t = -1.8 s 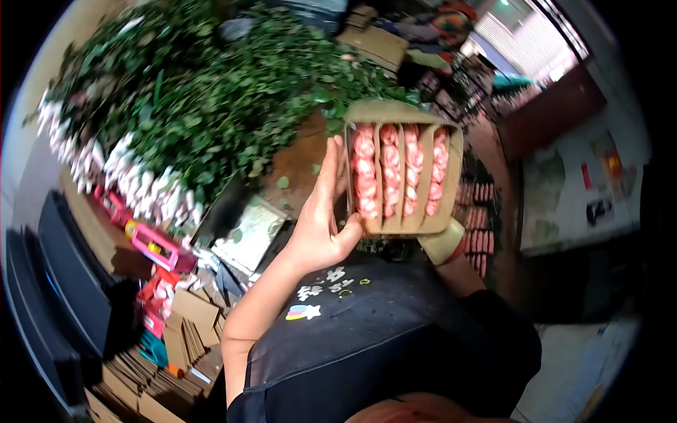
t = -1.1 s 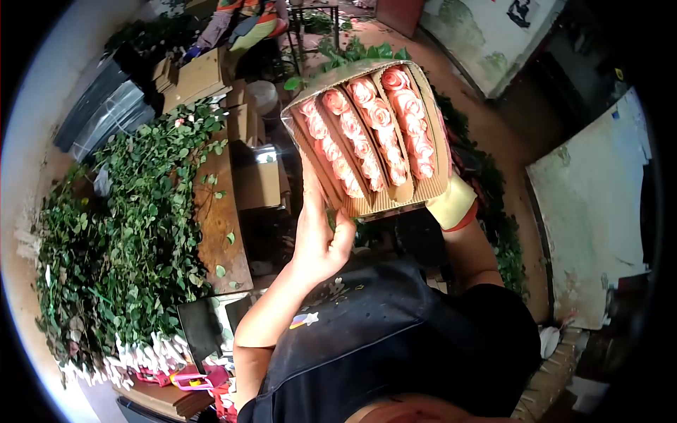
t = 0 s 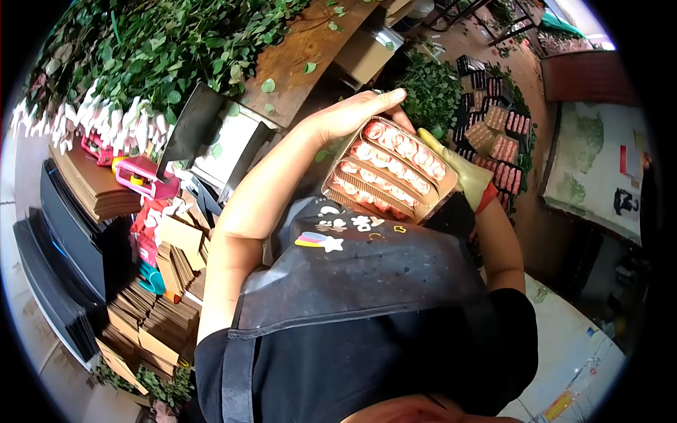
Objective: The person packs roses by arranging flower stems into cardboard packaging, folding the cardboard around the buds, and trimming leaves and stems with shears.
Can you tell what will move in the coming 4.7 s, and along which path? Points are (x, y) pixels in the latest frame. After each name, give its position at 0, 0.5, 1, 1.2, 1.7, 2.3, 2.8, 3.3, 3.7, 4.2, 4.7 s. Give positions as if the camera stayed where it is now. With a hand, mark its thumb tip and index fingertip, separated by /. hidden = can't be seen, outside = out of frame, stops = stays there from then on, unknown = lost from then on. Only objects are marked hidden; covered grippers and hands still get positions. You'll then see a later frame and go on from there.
cardboard-wrapped bunch of pink roses: (388, 169) (387, 163) (373, 155) (366, 158) (368, 164) (346, 159) (351, 166) (335, 205) (295, 272) (285, 283) (322, 259)
shears with yellow and orange handles: hidden hidden hidden hidden hidden hidden hidden (181, 373) (192, 368) (213, 360) (244, 346)
left hand: (403, 93)/(409, 131) (385, 85)/(398, 123) (282, 153)/(289, 140) (212, 191)/(220, 183) (307, 165)/(294, 125) (302, 201)/(297, 155) (251, 251)/(262, 245) (216, 340)/(214, 349) (187, 347)/(181, 353) (192, 348)/(187, 352) (259, 343)/(257, 340)
right hand: (446, 143)/(417, 132) (357, 72)/(346, 85) (309, 97)/(315, 105) (304, 103)/(313, 107) (319, 98)/(327, 103) (286, 108)/(293, 113) (279, 149)/(294, 154) (267, 184)/(283, 186) (241, 240)/(263, 232) (229, 252)/(251, 242) (254, 233)/(270, 220)

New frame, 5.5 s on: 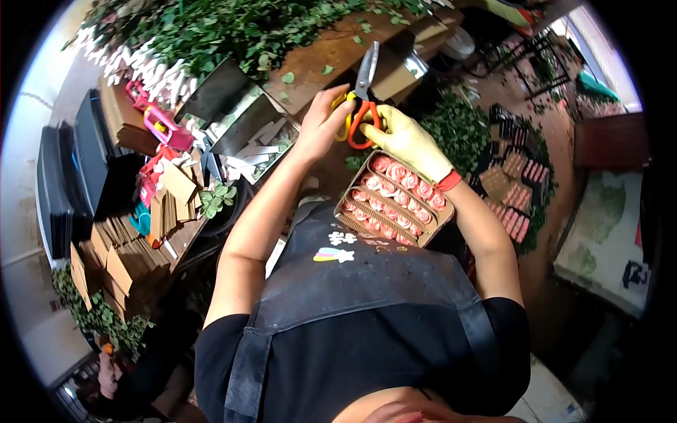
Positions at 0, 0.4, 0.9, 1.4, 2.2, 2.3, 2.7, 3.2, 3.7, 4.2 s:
cardboard-wrapped bunch of pink roses: (395, 201) (388, 184) (348, 164) (349, 170) (373, 169) (375, 170) (376, 167) stops
shears with yellow and orange handles: (361, 100) (339, 93) (295, 59) (335, 47) (402, 154) (407, 156) (392, 148) (375, 141) (377, 144) (404, 144)
pale pink rose head: hidden hidden hidden hidden (365, 158) (369, 157) (371, 156) (372, 153) (348, 137) (356, 141)
left hand: (349, 105)/(341, 86) (326, 56)/(331, 64) (326, 59)/(327, 62) (353, 81)/(378, 105) (377, 103)/(378, 133) (379, 102)/(379, 130) (385, 101)/(381, 129) (387, 100)/(380, 130) (375, 97)/(375, 126) (380, 94)/(379, 123)
right hand: (365, 128)/(365, 120) (360, 107)/(361, 96) (330, 83)/(323, 55) (348, 57)/(359, 30) (445, 205)/(437, 159) (446, 203)/(438, 162) (428, 181)/(422, 150) (407, 173)/(411, 161) (406, 193)/(404, 160) (427, 175)/(433, 172)

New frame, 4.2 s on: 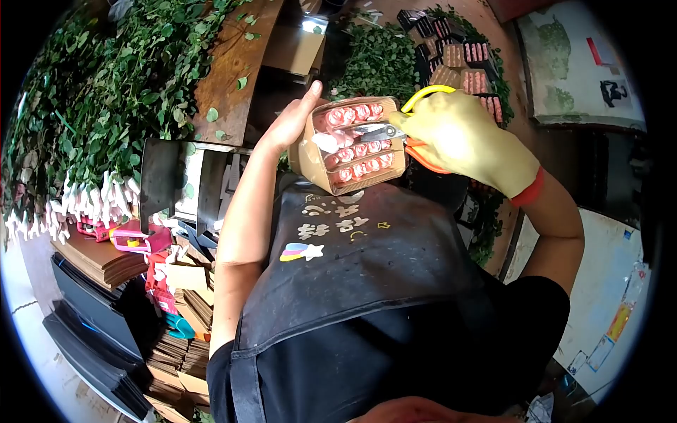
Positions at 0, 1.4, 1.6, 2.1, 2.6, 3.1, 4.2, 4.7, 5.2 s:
cardboard-wrapped bunch of pink roses: (352, 145) (361, 141) (364, 145) (380, 160) (339, 154) (335, 150) (365, 157) (355, 160) (345, 156)
shears with yellow and orange handles: (400, 131) (520, 105) (447, 86) (302, 70) (228, 113) (230, 103) (278, 100) (261, 86) (242, 112)
rose stem with white-netted bud: hidden hidden hidden hidden hidden (109, 154) (257, 134) (241, 142) (232, 131)
pale pink rose head: (330, 141) (314, 152) hidden hidden hidden hidden hidden hidden hidden
left hand: (320, 79)/(329, 104) (335, 77)/(337, 101) (339, 83)/(342, 104) (379, 106)/(377, 121) (167, 155)/(164, 152) (106, 162)/(113, 156) (266, 144)/(270, 145) (245, 146)/(252, 143) (243, 118)/(240, 124)
right hand: (416, 133)/(419, 126) (501, 112)/(483, 76) (441, 91)/(439, 69) (303, 77)/(285, 72) (229, 116)/(222, 112) (230, 105)/(228, 101) (272, 89)/(264, 100) (254, 95)/(254, 81) (247, 115)/(244, 99)

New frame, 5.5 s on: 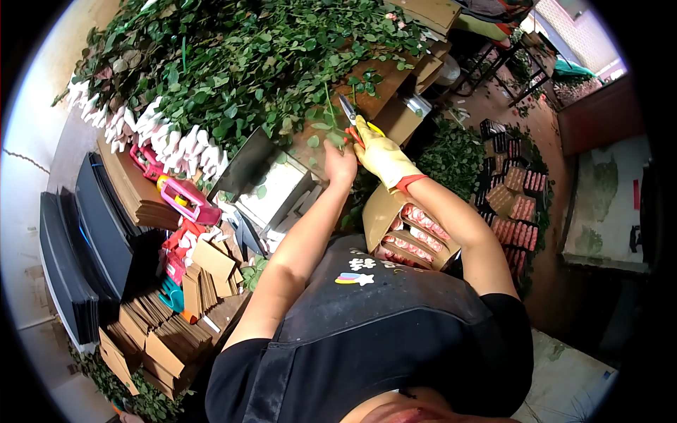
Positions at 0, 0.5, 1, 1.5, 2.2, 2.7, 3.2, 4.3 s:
cardboard-wrapped bunch of pink roses: (408, 229) (415, 231) (426, 247) (425, 259) (421, 258) (425, 260) (429, 255) (428, 254)
shears with yellow and orange handles: (354, 124) (324, 133) stops
rose stem with white-netted bud: (337, 135) (320, 140) (365, 177) (365, 201) (328, 211) (370, 186) (377, 182) (384, 180)
left hand: (350, 143)/(338, 143) (327, 141)/(317, 146) (372, 181)/(376, 177) (366, 204)/(360, 203) (313, 221)/(311, 221) (365, 189)/(365, 179) (362, 186)/(355, 192) (384, 186)/(382, 179)
right hand: (359, 148)/(363, 123) (366, 159)/(362, 154) (373, 176)/(360, 161) (379, 194)/(372, 192) (379, 192)/(375, 190) (369, 193)/(362, 178) (392, 189)/(378, 182) (382, 185)/(377, 174)

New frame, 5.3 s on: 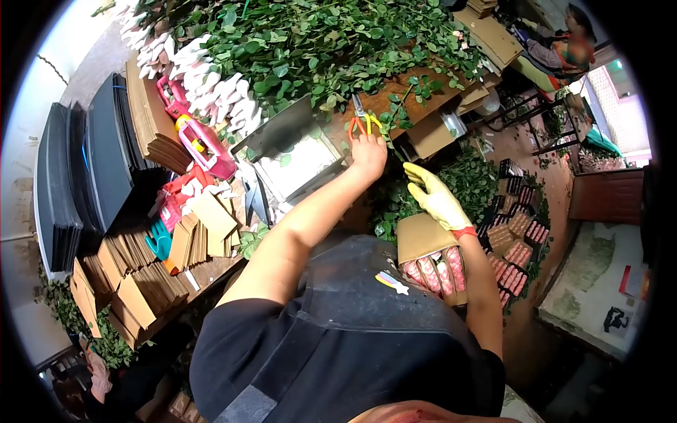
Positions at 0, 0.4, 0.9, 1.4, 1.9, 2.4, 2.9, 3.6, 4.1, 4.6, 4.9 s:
cardboard-wrapped bunch of pink roses: (432, 261) (432, 260) (428, 249) (423, 242) (419, 244) (420, 246) (423, 248) (417, 232) (410, 222) (404, 216) (405, 215)
shears with yellow and orange handles: (363, 121) (374, 134) (419, 153) (404, 157) (411, 155) (417, 159) (410, 158) (381, 161) (368, 144) stops
rose stem with white-netted bud: hidden hidden hidden hidden hidden (265, 98) (273, 88) (365, 163) (346, 153) (340, 157) (347, 162)
left hand: (376, 150)/(375, 147) (384, 157)/(385, 153) (419, 177)/(419, 169) (350, 130)/(340, 128) (267, 124)/(268, 112) (268, 101)/(256, 104) (271, 96)/(274, 96) (365, 170)/(374, 180) (344, 164)/(353, 173) (338, 168)/(345, 176) (344, 167)/(357, 166)
right hand: (411, 187)/(409, 165) (421, 181)/(417, 168) (424, 165)/(416, 155) (404, 166)/(394, 153) (418, 148)/(400, 141) (417, 154)/(405, 144) (403, 162)/(399, 145) (376, 160)/(371, 155) (361, 151)/(359, 144) (357, 135)/(354, 129) (365, 138)/(365, 139)

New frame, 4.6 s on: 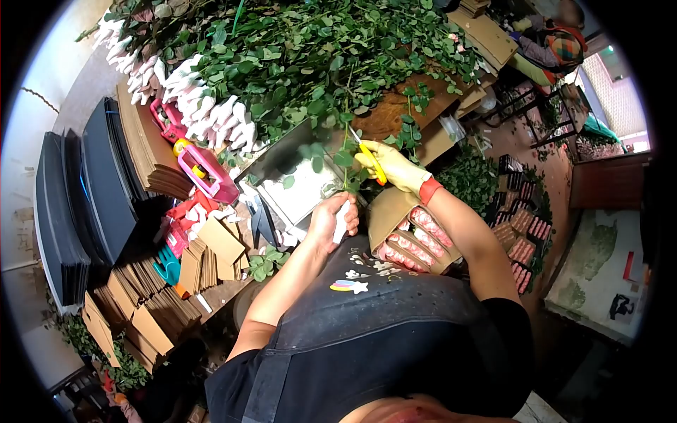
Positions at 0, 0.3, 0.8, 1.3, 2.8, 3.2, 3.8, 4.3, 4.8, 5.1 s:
cardboard-wrapped bunch of pink roses: (410, 234) (410, 229) (414, 236) (420, 243) (443, 275) (442, 277) (438, 276) (434, 271) stops
shears with yellow and orange handles: (369, 158) (369, 157) (355, 157) hidden (369, 153) stops
rose stem with white-netted bud: (345, 182) (353, 189) (350, 181) (350, 156) (463, 176) (458, 183) (453, 189) (447, 187) (440, 195) (437, 180)
left hand: (344, 193)/(352, 201) (350, 196)/(363, 192) (346, 179)/(358, 183) (346, 152)/(358, 146) (438, 199)/(427, 183) (440, 207)/(427, 205) (438, 222)/(429, 225) (427, 222)/(436, 200) (443, 202)/(446, 198) (439, 190)/(438, 180)
right hand: (360, 156)/(356, 149) (367, 155)/(366, 155) (365, 166)/(360, 149) (386, 144)/(373, 146) (465, 175)/(445, 170) (461, 179)/(441, 175) (452, 180)/(437, 179) (445, 180)/(438, 178) (437, 178)/(429, 178) (450, 175)/(432, 176)

